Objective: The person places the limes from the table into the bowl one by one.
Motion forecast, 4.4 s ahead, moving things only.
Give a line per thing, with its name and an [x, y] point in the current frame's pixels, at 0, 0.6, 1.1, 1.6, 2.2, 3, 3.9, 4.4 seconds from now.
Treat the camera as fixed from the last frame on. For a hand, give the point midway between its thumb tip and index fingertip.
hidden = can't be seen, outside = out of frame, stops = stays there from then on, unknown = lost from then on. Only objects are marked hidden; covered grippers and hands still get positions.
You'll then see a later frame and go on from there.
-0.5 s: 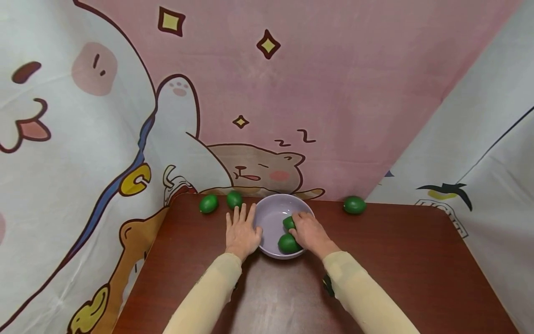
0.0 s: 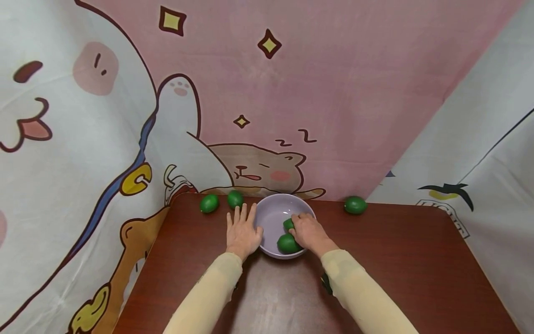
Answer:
green lime: [290, 225] [290, 227] [291, 224] [294, 215] [295, 221] stops
right hand: [297, 225] [299, 225] [301, 222] [305, 220] [313, 217] [329, 211] [338, 207] [343, 206]

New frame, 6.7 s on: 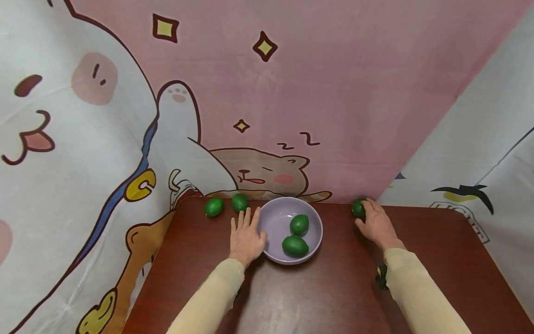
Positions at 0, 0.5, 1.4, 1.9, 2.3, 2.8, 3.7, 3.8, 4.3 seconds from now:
green lime: [360, 208] [359, 212] [358, 218] [354, 221] [352, 223] [346, 226] [341, 231] [341, 232] [339, 237]
right hand: [367, 211] [366, 212] [361, 218] [358, 219] [356, 221] [351, 224] [345, 230] [344, 231] [342, 235]

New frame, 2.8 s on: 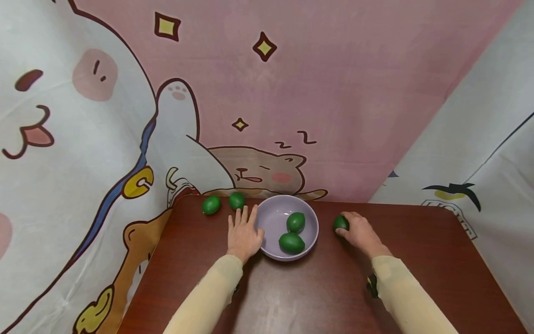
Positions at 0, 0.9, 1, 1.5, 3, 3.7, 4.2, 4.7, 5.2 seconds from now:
green lime: [341, 224] [337, 228] [336, 229] [334, 234] [330, 220] [317, 217] [312, 219] [308, 222] [305, 224]
right hand: [346, 222] [340, 228] [339, 228] [337, 232] [333, 218] [319, 215] [314, 217] [311, 222] [308, 224]

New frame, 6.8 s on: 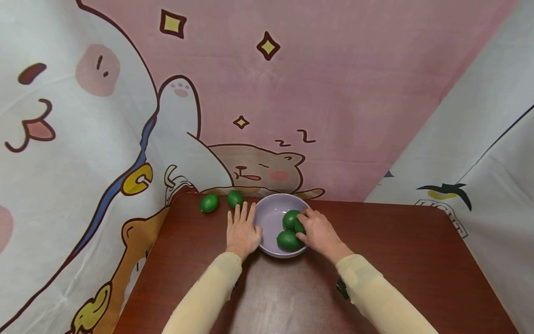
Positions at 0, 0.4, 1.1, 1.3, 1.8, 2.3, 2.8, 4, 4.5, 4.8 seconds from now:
right hand: [303, 226] [303, 226] [303, 226] [302, 226] [302, 228] [302, 229] [302, 230] [309, 224] [313, 222] [314, 222]

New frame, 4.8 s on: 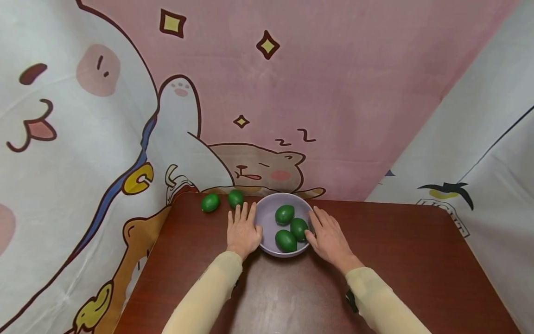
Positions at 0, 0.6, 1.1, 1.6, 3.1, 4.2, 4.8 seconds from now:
left hand: [262, 213] [262, 214] [262, 214] [262, 214] [262, 213] [238, 204] [227, 200]

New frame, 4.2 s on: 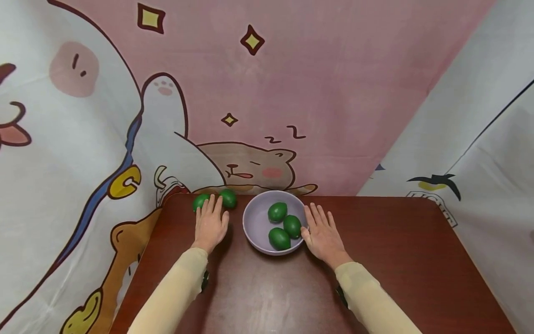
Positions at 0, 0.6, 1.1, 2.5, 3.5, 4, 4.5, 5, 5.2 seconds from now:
green lime: [202, 203] [202, 203] [204, 202] [204, 204] [205, 208] [207, 212] [208, 214] stops
left hand: [229, 204] [218, 200] [210, 202] [211, 205] [213, 209] [214, 212] [216, 214] stops

